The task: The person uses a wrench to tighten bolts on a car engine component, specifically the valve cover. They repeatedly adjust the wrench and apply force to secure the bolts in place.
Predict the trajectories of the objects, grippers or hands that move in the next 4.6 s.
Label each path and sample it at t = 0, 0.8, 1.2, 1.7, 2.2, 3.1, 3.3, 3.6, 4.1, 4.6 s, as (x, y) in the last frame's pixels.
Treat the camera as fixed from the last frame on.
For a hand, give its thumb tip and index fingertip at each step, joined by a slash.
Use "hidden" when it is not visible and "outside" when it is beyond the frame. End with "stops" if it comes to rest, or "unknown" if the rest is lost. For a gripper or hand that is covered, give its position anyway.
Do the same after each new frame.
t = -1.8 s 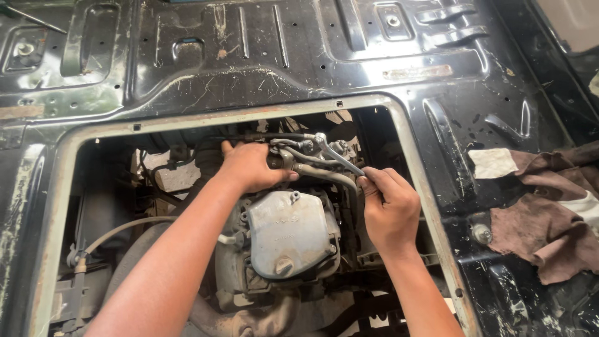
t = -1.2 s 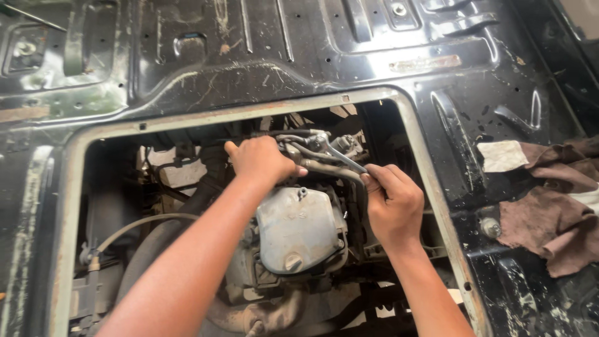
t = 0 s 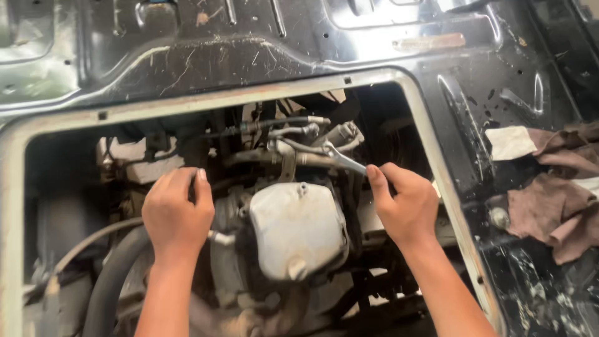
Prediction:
silver ring wrench: (357, 167) (365, 166) (303, 197) (300, 216) (210, 175) (195, 181) (198, 194) (191, 174) (200, 177) (174, 210)
left hand: (199, 172)/(197, 171) (224, 178)/(224, 160) (285, 199)/(281, 179) (252, 187)/(275, 182) (240, 168)/(223, 150) (282, 177)/(255, 170) (279, 177)/(255, 173) (276, 180)/(249, 164) (278, 173)/(251, 155) (271, 159)/(254, 158)
right hand: (370, 167)/(380, 182) (368, 173)/(380, 181) (327, 196)/(331, 195) (343, 229)/(332, 218) (361, 170)/(363, 164) (352, 175)/(351, 173) (350, 172)/(348, 172) (351, 168)/(349, 171) (349, 164)/(349, 166) (359, 161)/(354, 157)

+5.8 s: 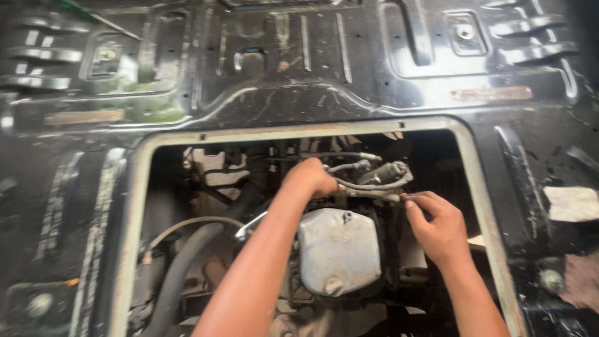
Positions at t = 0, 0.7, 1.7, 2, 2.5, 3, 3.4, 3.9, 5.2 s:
silver ring wrench: (262, 217) (282, 209) (225, 222) (228, 216) (241, 207) (244, 208) (247, 210) (249, 211) (258, 213)
small chrome deep socket: hidden hidden hidden hidden outside (446, 282) (397, 259) (405, 257) (397, 264)
left hand: (344, 190)/(323, 180) (347, 191)/(325, 179) (281, 180)/(273, 196) (292, 184)/(281, 200) (305, 183)/(296, 197) (309, 182)/(300, 197) (310, 182)/(304, 197) (311, 182)/(302, 198) (322, 184)/(315, 197)
right hand: (409, 203)/(406, 197) (409, 202)/(407, 196) (412, 202)/(410, 196) (417, 202)/(416, 190) outside (451, 294)/(457, 282) (408, 259)/(403, 253) (409, 265)/(405, 253) (398, 266)/(399, 258)

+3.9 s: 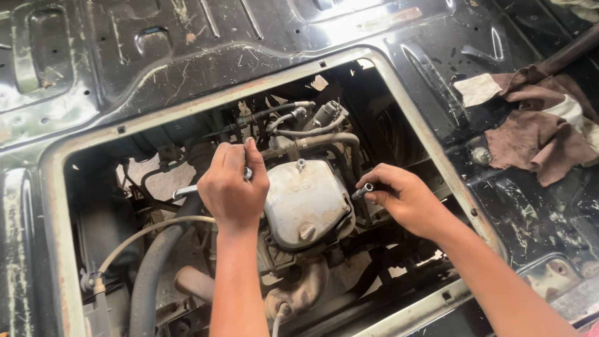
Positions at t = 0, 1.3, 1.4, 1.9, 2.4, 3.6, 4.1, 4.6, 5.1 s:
silver ring wrench: (194, 189) (205, 189) (206, 188) (213, 187) (250, 134) (321, 302) (333, 322) outside outside
small chrome deep socket: (362, 191) (358, 200) (358, 198) (355, 199) (352, 200) (340, 192) (338, 192) stops
left hand: (249, 141)/(246, 160) (261, 139)/(259, 155) (263, 138)/(260, 154) (270, 137)/(267, 154) (261, 140)/(250, 121) (320, 249)/(329, 234) (335, 301)/(329, 259) (286, 334)/(284, 322) outside/(307, 333)
right hand: (368, 197)/(362, 187) (359, 200)/(358, 195) (357, 202)/(358, 197) (354, 205)/(369, 205) (350, 210)/(362, 202) (343, 195)/(346, 191) (340, 194)/(345, 190) (339, 196)/(346, 193) (334, 197)/(344, 193)

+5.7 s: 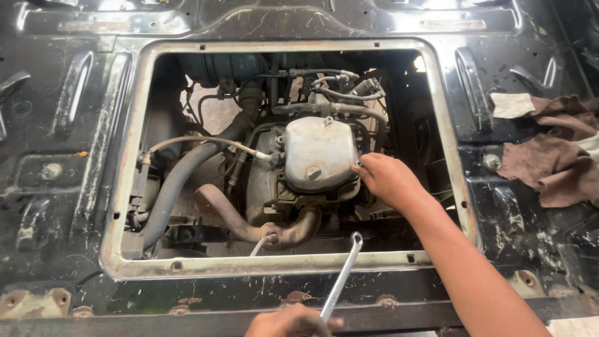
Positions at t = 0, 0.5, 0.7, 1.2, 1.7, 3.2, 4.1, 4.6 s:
silver ring wrench: (340, 284) (302, 207) (318, 154) (321, 159) (321, 162) (339, 217) (392, 204) (394, 212)
left hand: (326, 327)/(319, 323) (275, 219)/(270, 225) (309, 163)/(281, 187) (314, 157)/(280, 170) (315, 161)/(277, 177) (334, 253)/(326, 239) (445, 270)/(412, 249) (444, 276)/(410, 254)
right hand: (354, 168)/(368, 170) (354, 168)/(365, 169) (352, 169)/(363, 170) (363, 172)/(359, 169) (369, 171)/(362, 161) (354, 166)/(352, 168) (354, 168)/(351, 173) (351, 173)/(355, 174)

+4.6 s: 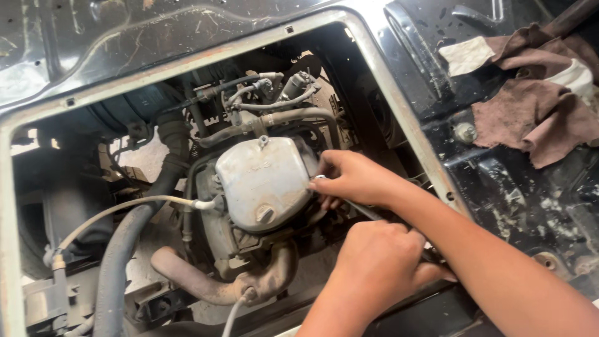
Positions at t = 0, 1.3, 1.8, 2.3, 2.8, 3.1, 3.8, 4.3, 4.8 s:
silver ring wrench: (373, 215) (349, 190) (264, 176) (265, 154) (266, 158) (264, 172) (359, 224) (381, 215) (390, 215)
small chrome deep socket: (319, 179) (337, 135) (319, 156) (328, 172) (332, 176) (328, 178) (317, 171) (321, 174) (327, 183)
left hand: (450, 276)/(405, 258) (349, 267)/(336, 226) (213, 196)/(214, 187) (228, 133)/(220, 132) (216, 135)/(210, 136) (213, 155)/(210, 166) (415, 265)/(397, 282) (275, 178)/(285, 181) (224, 158)/(230, 160)
right hand: (312, 184)/(318, 181) (350, 133)/(350, 128) (332, 158)/(311, 154) (329, 183)/(330, 170) (330, 188)/(329, 175) (332, 189)/(327, 174) (329, 174)/(310, 171) (319, 180)/(317, 180) (325, 175)/(323, 181)

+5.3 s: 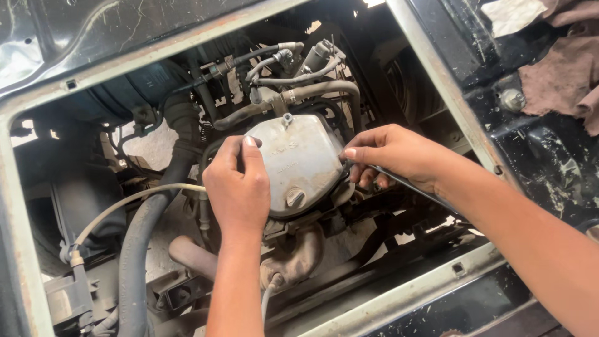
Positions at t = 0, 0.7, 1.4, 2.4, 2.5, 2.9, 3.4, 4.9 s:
silver ring wrench: (415, 188) (437, 148) (421, 122) (390, 119) (393, 131) (377, 143) (374, 157) (519, 55)
small chrome deep socket: (348, 161) (349, 164) (354, 160) (352, 134) (361, 142) (373, 146) (368, 157) (330, 138)
left hand: (248, 140)/(254, 144) (246, 139)/(254, 145) (248, 140)/(253, 144) (232, 140)/(236, 141) (232, 141)/(236, 141) (240, 139)/(244, 138) (250, 134)/(254, 138) (329, 147)/(340, 134)
right hand: (349, 153)/(345, 160) (348, 175)/(363, 165) (352, 176)/(359, 153) (371, 128)/(382, 120) (372, 134)/(383, 131) (362, 147)/(375, 140) (359, 160)/(369, 150) outside

